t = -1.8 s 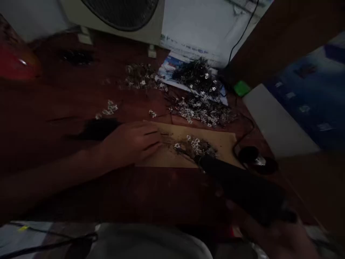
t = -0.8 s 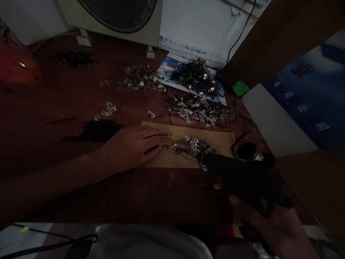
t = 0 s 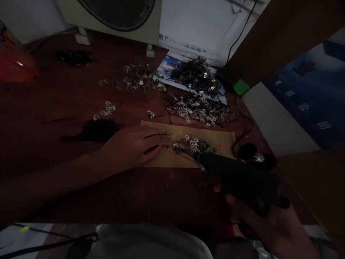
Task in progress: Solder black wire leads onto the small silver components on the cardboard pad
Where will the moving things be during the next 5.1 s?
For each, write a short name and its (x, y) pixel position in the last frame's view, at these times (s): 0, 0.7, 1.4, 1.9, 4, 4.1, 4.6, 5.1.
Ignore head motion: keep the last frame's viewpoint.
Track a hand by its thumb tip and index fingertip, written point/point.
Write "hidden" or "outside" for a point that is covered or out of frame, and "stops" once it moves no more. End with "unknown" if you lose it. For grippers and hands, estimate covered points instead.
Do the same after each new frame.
black soldering gun: (244, 179) (244, 180) (244, 180) (246, 182) (295, 200) (293, 199) (285, 196) (277, 194)
left hand: (159, 144)/(159, 145) (159, 143)/(161, 145) (159, 144)/(160, 146) (160, 144)/(162, 145) (167, 140)/(168, 144) (170, 139)/(171, 142) (175, 142)/(173, 141) (159, 133)/(156, 131)
right hand: (224, 189)/(221, 186) (223, 191)/(222, 181) (223, 191)/(219, 184) (226, 191)/(220, 182) (269, 205)/(256, 206) unknown

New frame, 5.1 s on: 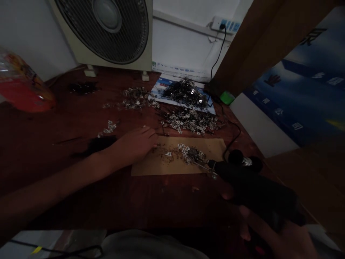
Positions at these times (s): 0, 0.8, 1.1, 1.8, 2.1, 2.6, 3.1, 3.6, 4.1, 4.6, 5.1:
black soldering gun: (259, 191) hidden hidden (224, 179) (223, 177) (223, 173) (224, 172) (224, 171) (224, 171) (245, 173) (258, 182)
left hand: (155, 144)/(153, 143) (157, 141)/(156, 141) (156, 144)/(157, 144) (151, 142)/(159, 145) (150, 145)/(158, 146) (150, 151)/(157, 151) (156, 153)/(158, 153) (158, 154)/(160, 154) (158, 154)/(160, 155) (158, 154)/(160, 154) (159, 148)/(157, 149)

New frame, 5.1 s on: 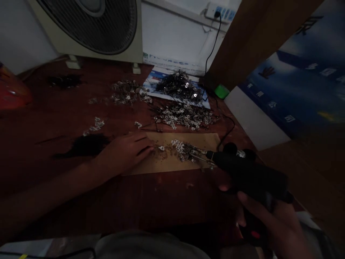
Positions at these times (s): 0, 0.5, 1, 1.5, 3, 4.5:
black soldering gun: (252, 177) (269, 180) (269, 182) (260, 178) (219, 187) (218, 179)
left hand: (152, 146)/(150, 146) (179, 155)/(177, 156) (163, 150)/(161, 157) (161, 154)/(160, 154) (146, 150)/(152, 151) (145, 152)/(146, 152)
right hand: (236, 187)/(234, 195) (253, 189)/(237, 189) (254, 191)/(234, 188) (248, 189)/(228, 186) (202, 197)/(202, 194) (204, 193)/(201, 190)

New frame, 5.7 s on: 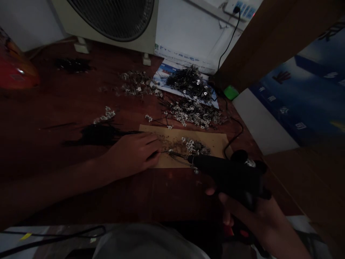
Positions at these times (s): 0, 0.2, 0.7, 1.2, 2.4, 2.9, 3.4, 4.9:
black soldering gun: (232, 176) (231, 175) (249, 175) (259, 185) (270, 192) (260, 187) (250, 183) (238, 172)
left hand: (158, 148)/(156, 151) (158, 149)/(156, 151) (158, 148)/(157, 152) (158, 148)/(156, 151) (177, 140)/(174, 141) (118, 157)/(117, 154) (135, 143)/(130, 146) (167, 140)/(164, 142)
right hand: (217, 187)/(213, 190) (217, 185)/(213, 190) (229, 186)/(222, 189) (242, 193)/(231, 193) (255, 202)/(235, 198) unknown

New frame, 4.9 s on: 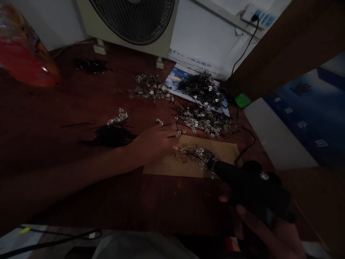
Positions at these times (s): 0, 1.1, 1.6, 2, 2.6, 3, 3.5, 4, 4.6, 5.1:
black soldering gun: (254, 189) (246, 186) (246, 187) (245, 186) (243, 185) (245, 185) (246, 184) (246, 183) (260, 189) (267, 196)
right hand: (234, 198)/(229, 200) (227, 192)/(222, 200) (227, 196)/(219, 190) (227, 196)/(225, 205) (227, 194)/(223, 198) (228, 194)/(225, 203) (227, 193)/(221, 192) (228, 190)/(221, 192) (239, 196)/(227, 195) (250, 204)/(235, 198)

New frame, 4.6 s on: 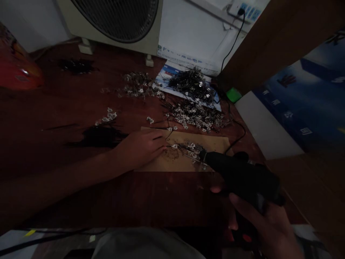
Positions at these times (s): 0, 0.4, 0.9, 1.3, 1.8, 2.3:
black soldering gun: (245, 178) (252, 184) (253, 179) (254, 176) (255, 171) (214, 155)
left hand: (165, 146)/(163, 146) (165, 144)/(162, 145) (164, 142)/(160, 144) (159, 123)/(157, 125) (236, 215)/(228, 191) (227, 196)/(203, 170)
right hand: (225, 186)/(216, 187) (235, 193)/(225, 189) unknown

